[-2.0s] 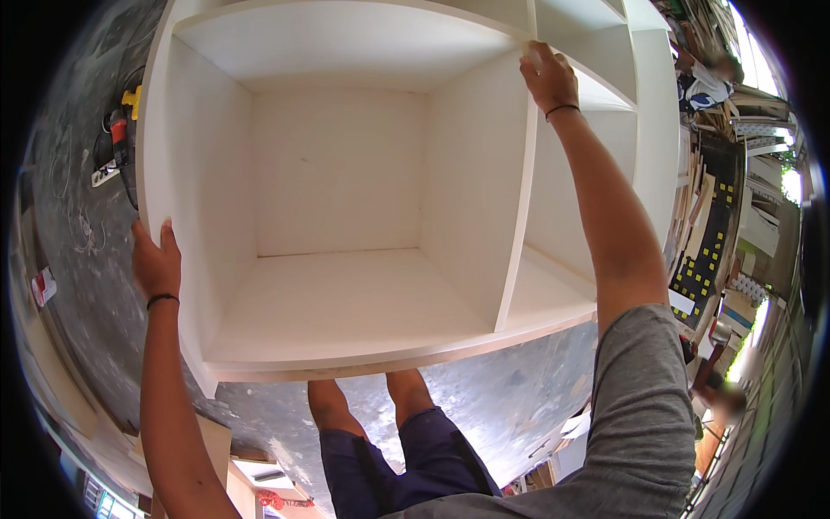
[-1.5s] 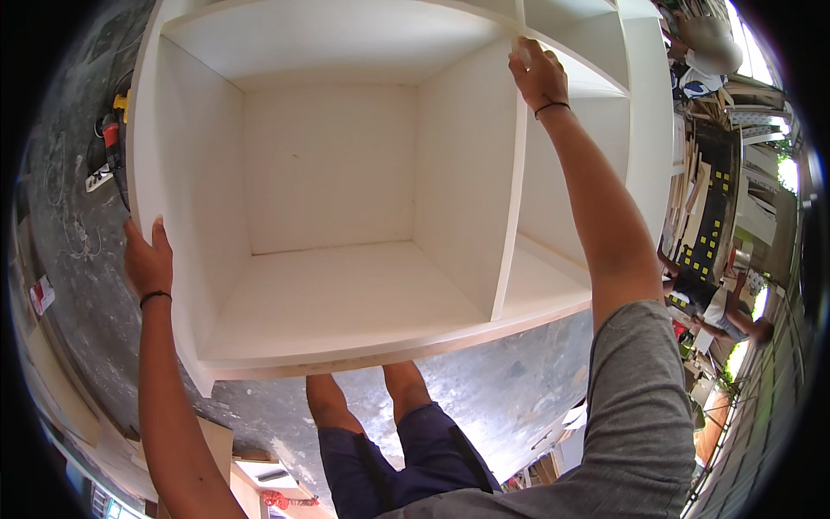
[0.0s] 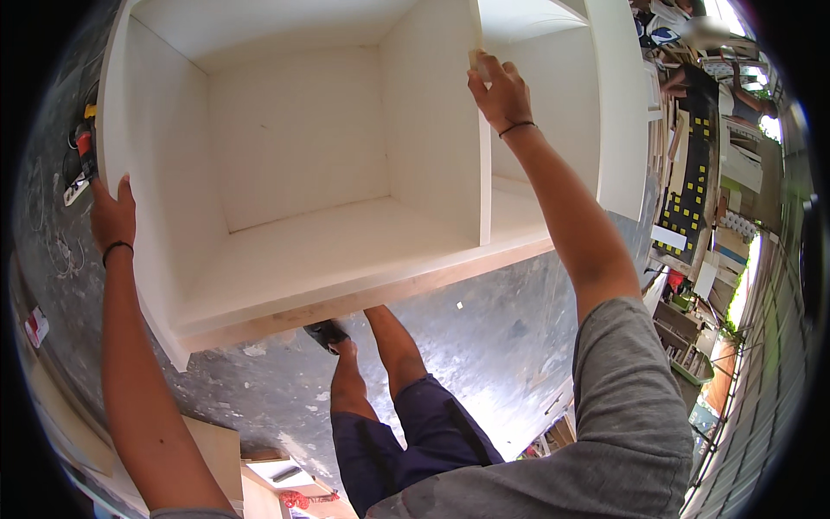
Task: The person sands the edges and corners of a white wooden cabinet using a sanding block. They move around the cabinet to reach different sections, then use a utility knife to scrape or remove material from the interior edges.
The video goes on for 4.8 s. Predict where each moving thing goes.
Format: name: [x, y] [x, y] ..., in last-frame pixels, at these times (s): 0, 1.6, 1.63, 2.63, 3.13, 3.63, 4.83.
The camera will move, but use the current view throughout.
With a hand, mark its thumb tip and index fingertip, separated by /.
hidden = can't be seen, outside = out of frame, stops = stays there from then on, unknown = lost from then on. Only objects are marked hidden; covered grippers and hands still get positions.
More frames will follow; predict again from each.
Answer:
small white sanding block: [479, 64] [480, 234] [481, 232] [517, 198] [507, 188] [529, 166] [168, 290]
left hand: [122, 176]/[103, 178] [122, 168]/[103, 169] [123, 169]/[103, 170] [136, 182]/[117, 185] [248, 211]/[186, 225] [483, 343]/[459, 347] [518, 318]/[507, 322]
right hand: [471, 74]/[477, 53] [474, 245]/[483, 223] [473, 245]/[482, 223] [508, 204]/[522, 194] [497, 189]/[506, 181] [516, 164]/[523, 157] [180, 293]/[152, 295]

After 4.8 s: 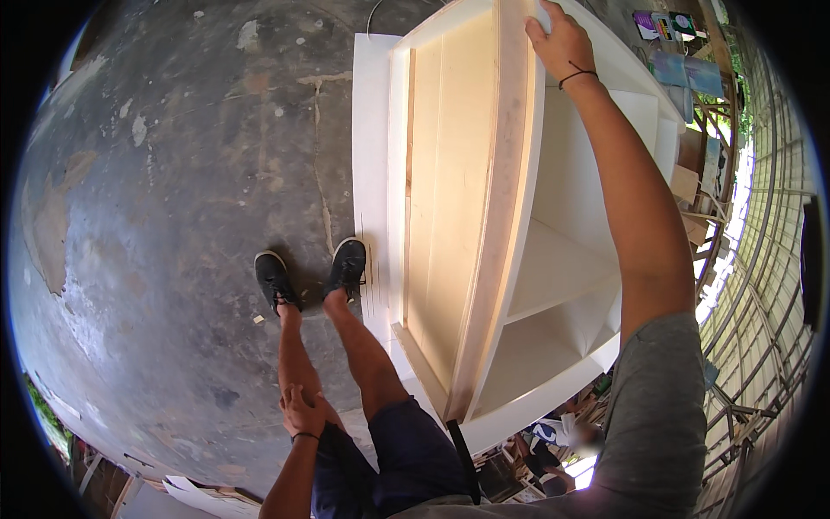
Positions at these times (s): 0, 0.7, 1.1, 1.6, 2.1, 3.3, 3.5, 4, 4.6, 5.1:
small white sanding block: [542, 18] [542, 54] [542, 75] [537, 113] [525, 169] [502, 284] [491, 320] stops
left hand: [318, 398]/[300, 387] [315, 399]/[298, 388] [313, 398]/[296, 388] [309, 398]/[293, 389] [309, 399]/[292, 388] [305, 406]/[289, 396] [301, 407]/[285, 397] [319, 430]/[306, 420] [328, 443]/[314, 437] [326, 451]/[315, 445]
right hand: [532, 23]/[546, 3] [529, 56]/[546, 35] [527, 80]/[545, 58] [523, 122]/[542, 95] [514, 183]/[532, 154] [492, 293]/[511, 274] [484, 326]/[501, 309] [481, 328]/[495, 314] stops

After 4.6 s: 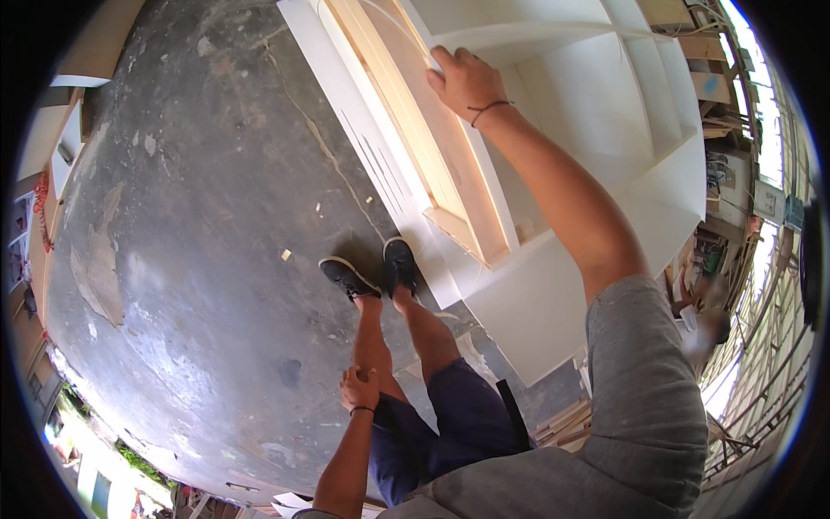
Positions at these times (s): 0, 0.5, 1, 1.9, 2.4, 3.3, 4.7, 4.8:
small white sanding block: [433, 61] [432, 60] [445, 75] [496, 208] [505, 228] [491, 232] [272, 100] [313, 24]
left hand: [375, 371]/[360, 367] [385, 391]/[372, 387] [383, 392]/[370, 389] [376, 393]/[363, 388] [377, 394]/[365, 390] [399, 383]/[383, 376] [245, 150]/[267, 149] [244, 142]/[259, 146]
right hand: [432, 74]/[437, 59] [433, 71]/[439, 58] [443, 90]/[447, 73] [496, 221]/[500, 203] [503, 242]/[508, 223] [490, 248]/[488, 232] [269, 113]/[285, 92] [299, 36]/[320, 22]

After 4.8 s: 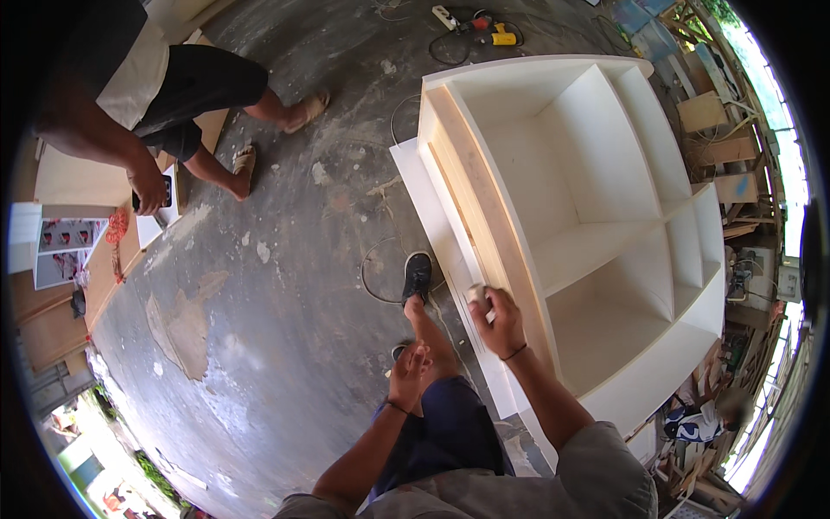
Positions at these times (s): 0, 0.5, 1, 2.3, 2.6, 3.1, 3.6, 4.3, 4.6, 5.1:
small white sanding block: [479, 296] [485, 167] [480, 149] [472, 134] [461, 116] [451, 96] [458, 100] [484, 162] [468, 127] [456, 100]
left hand: [419, 351]/[421, 345] [363, 344]/[352, 339] [354, 341]/[347, 338] [343, 326]/[336, 324] stops
right hand: [471, 306]/[482, 293] [479, 170]/[491, 159] [473, 152]/[486, 140] [465, 137]/[478, 126] [456, 121]/[468, 112] [446, 104]/[458, 98] [453, 107]/[464, 104] [478, 170]/[490, 164] [464, 137]/[475, 130] [451, 110]/[463, 102]

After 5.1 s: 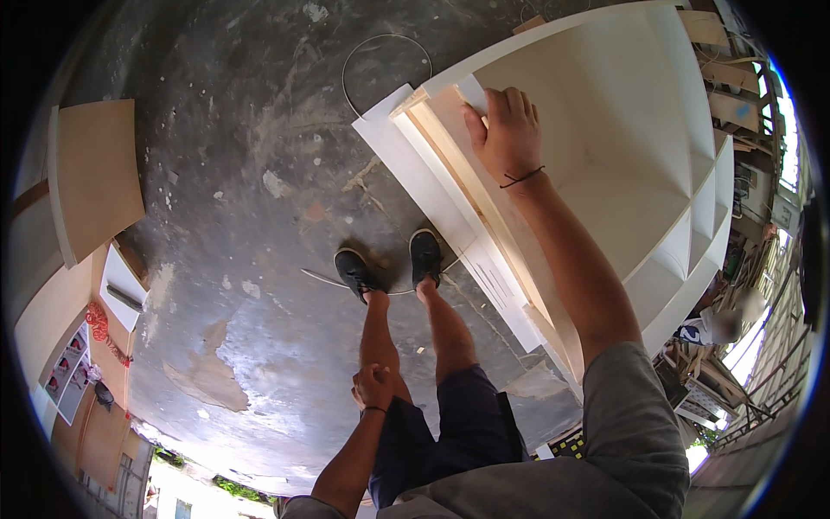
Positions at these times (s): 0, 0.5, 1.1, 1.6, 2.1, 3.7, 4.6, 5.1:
small white sanding block: [472, 93] [444, 87] [472, 142] [546, 230] [544, 228] [445, 249] hidden hidden
left hand: [388, 371]/[378, 368] [379, 369]/[368, 365] [393, 323]/[385, 323] [441, 114]/[431, 119] [428, 119]/[423, 128] [99, 221]/[105, 220] unknown
right hand: [467, 111]/[485, 97] [454, 109]/[471, 98] [491, 164]/[504, 155] [548, 236]/[556, 237] [549, 235]/[555, 238] [443, 268]/[449, 269] unknown

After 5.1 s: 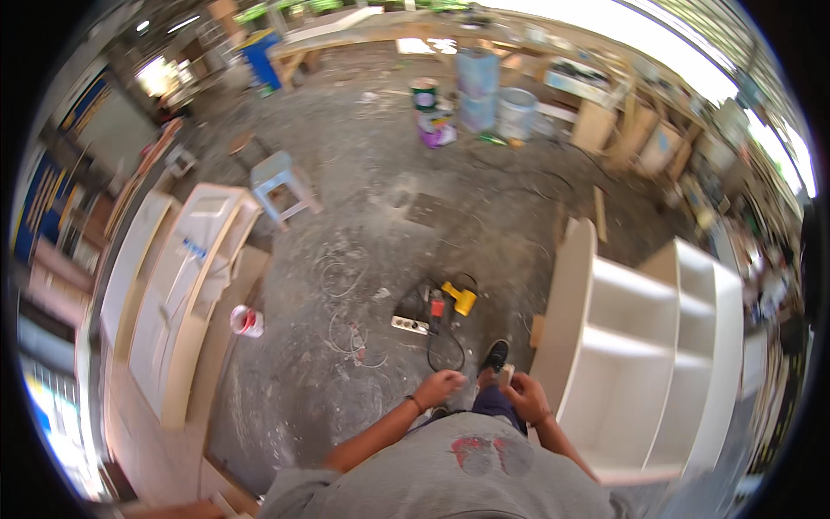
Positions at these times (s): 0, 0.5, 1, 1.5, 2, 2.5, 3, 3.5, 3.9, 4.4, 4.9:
small white sanding block: [506, 376] [527, 232] [484, 154] [515, 103] [539, 70] [549, 48] stops
thin metal utility knife blade: hidden hidden hidden hidden [596, 57] [596, 57] [596, 57] [596, 57] [596, 57] [597, 60] [596, 28]
left hand: [460, 378]/[460, 381] [531, 237]/[530, 235] [490, 156]/[487, 162] [517, 105]/[514, 108] [539, 70]/[536, 74] [550, 51]/[547, 50] [549, 54]/[547, 50] [549, 58]/[546, 56] [524, 83]/[520, 83] [538, 72]/[534, 74] [549, 60]/[547, 62]
right hand: [502, 387]/[504, 381] [539, 247]/[535, 238] [587, 208]/[591, 211] [572, 260]/[574, 265] [610, 137]/[610, 140] [594, 121]/[595, 127] [591, 96]/[594, 102] [600, 71]/[599, 73] [600, 70]/[604, 71] [603, 71]/[604, 74] [600, 38]/[601, 39]

